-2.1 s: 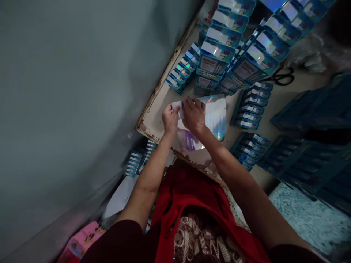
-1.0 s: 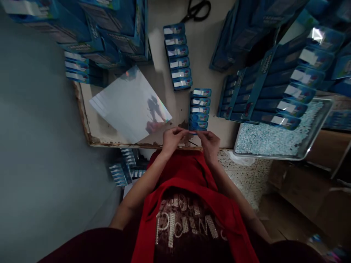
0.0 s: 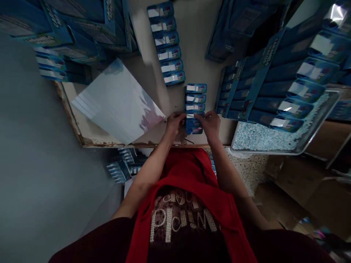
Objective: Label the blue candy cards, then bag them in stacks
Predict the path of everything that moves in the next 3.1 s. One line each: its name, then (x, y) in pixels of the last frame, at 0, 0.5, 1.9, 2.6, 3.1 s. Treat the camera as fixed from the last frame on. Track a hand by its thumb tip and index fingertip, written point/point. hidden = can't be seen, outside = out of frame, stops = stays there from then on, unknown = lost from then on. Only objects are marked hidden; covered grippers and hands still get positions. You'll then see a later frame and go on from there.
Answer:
holographic sticker sheet: (118, 102) (118, 102) (130, 107) (128, 115) (120, 112)
left hand: (186, 113)/(182, 115) (189, 135)/(185, 135) (81, 101)/(66, 101) (80, 104)/(74, 108) unknown
right hand: (198, 113)/(205, 117) (196, 125)/(205, 126) (177, 118)/(182, 114) (89, 96)/(88, 93) (105, 114)/(102, 110)

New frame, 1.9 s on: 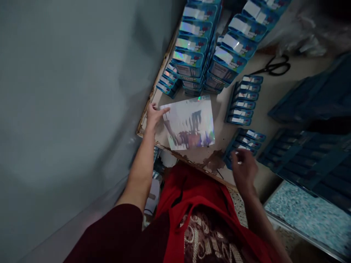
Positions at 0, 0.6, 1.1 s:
left hand: (168, 109)/(159, 105) (172, 112)/(164, 112) unknown
right hand: (231, 152)/(234, 150) (176, 109)/(175, 106) (179, 124)/(178, 120)

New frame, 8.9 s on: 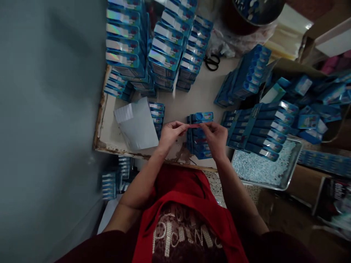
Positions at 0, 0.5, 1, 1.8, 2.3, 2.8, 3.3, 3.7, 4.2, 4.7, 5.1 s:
holographic sticker sheet: (137, 124) (137, 124) (137, 124) (137, 124) (137, 124) (140, 124) (135, 127) (140, 132) (131, 137) (141, 140) (153, 133)
holographic label strip: (194, 126) (199, 116) stops
holographic label strip: hidden hidden (214, 126) (201, 126) stops
left hand: (191, 123)/(186, 128) (199, 113)/(192, 118) (191, 114)/(186, 118) (199, 125)/(193, 131) (199, 124)/(193, 128) (139, 115)/(128, 103) (141, 122)/(133, 104) (134, 120)/(130, 117) (120, 118)/(121, 121) (133, 121)/(132, 124) (141, 112)/(140, 108)
right hand: (200, 122)/(199, 127) (205, 114)/(206, 118) (213, 108)/(218, 114) (208, 121)/(214, 122) (206, 121)/(215, 119) (182, 120)/(185, 115) (144, 118)/(152, 105) (151, 122)/(151, 107) (125, 115)/(123, 108) (147, 133)/(147, 134) (169, 134)/(172, 137)

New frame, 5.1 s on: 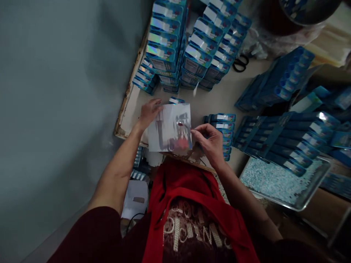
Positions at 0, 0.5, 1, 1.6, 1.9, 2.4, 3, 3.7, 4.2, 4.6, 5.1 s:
holographic sticker sheet: (170, 128) (168, 126) (168, 126) (168, 126) (169, 127) (163, 134) (168, 128) (166, 125) (163, 121) stops
holographic label strip: hidden (215, 140) (219, 134) stops
holographic label strip: hidden hidden hidden hidden hidden hidden hidden hidden (194, 144) (209, 154) (220, 146)
holographic label strip: hidden hidden hidden hidden hidden hidden hidden hidden hidden (223, 177) (241, 168)
left hand: (163, 106)/(162, 102) (213, 139)/(206, 140) (220, 131)/(211, 135) (188, 120)/(185, 118) (163, 111)/(160, 107) (159, 112)/(158, 113) (158, 112)/(157, 112) (157, 108)/(154, 109) (190, 137)/(188, 136) (204, 146)/(199, 148) (217, 142)/(210, 140)
right hand: (192, 131)/(194, 134) (222, 141)/(220, 144) (227, 133)/(225, 137) (232, 132)/(240, 129) (186, 121)/(183, 115) (170, 115)/(166, 108) (180, 129)/(183, 124) (171, 134)/(175, 131) (195, 144)/(200, 146) (216, 155)/(216, 160) (227, 148)/(229, 153)

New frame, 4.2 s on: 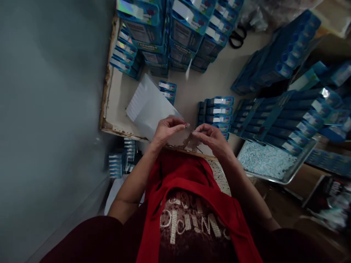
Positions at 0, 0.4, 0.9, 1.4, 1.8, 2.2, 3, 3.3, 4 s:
holographic sticker sheet: (152, 109) (152, 109) (152, 109) (152, 109) (152, 109) (152, 109) (152, 109) (152, 109) (151, 116)
holographic label strip: (190, 133) (206, 141) (217, 133) (218, 132) (213, 129) (217, 128) stops
holographic label strip: hidden (220, 164) (237, 154) (235, 153) (226, 146) (231, 141) (219, 138) (216, 137) (216, 136)
left hand: (185, 126)/(182, 124) (200, 134)/(196, 137) (214, 128)/(206, 126) (213, 130)/(205, 131) (212, 127)/(203, 129) (203, 124)/(195, 125) (210, 137)/(206, 141) (211, 135)/(205, 138) (145, 89)/(146, 91)
right hand: (191, 132)/(196, 134) (214, 143)/(214, 147) (225, 133)/(227, 139) (227, 131)/(227, 136) (222, 127)/(222, 130) (226, 123)/(232, 126) (223, 135)/(232, 137) (221, 134)/(231, 134) (169, 103)/(163, 99)

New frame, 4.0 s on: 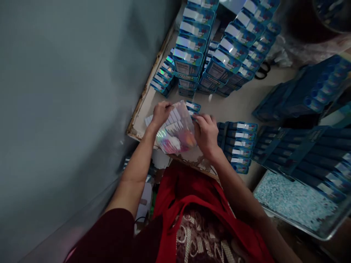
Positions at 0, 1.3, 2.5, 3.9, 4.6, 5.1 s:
pack of blue candy cards: (240, 147) (240, 147) hidden (302, 25) (271, 48) (271, 48)
holographic label strip: hidden hidden (251, 183) (262, 156) (238, 136) (230, 126)
left hand: (174, 106)/(174, 108) (219, 163)/(211, 164) unknown
right hand: (195, 122)/(190, 117) (229, 166)/(225, 168) (244, 170)/(233, 157) (262, 159)/(259, 152) (242, 136)/(245, 136) (233, 126)/(236, 124)

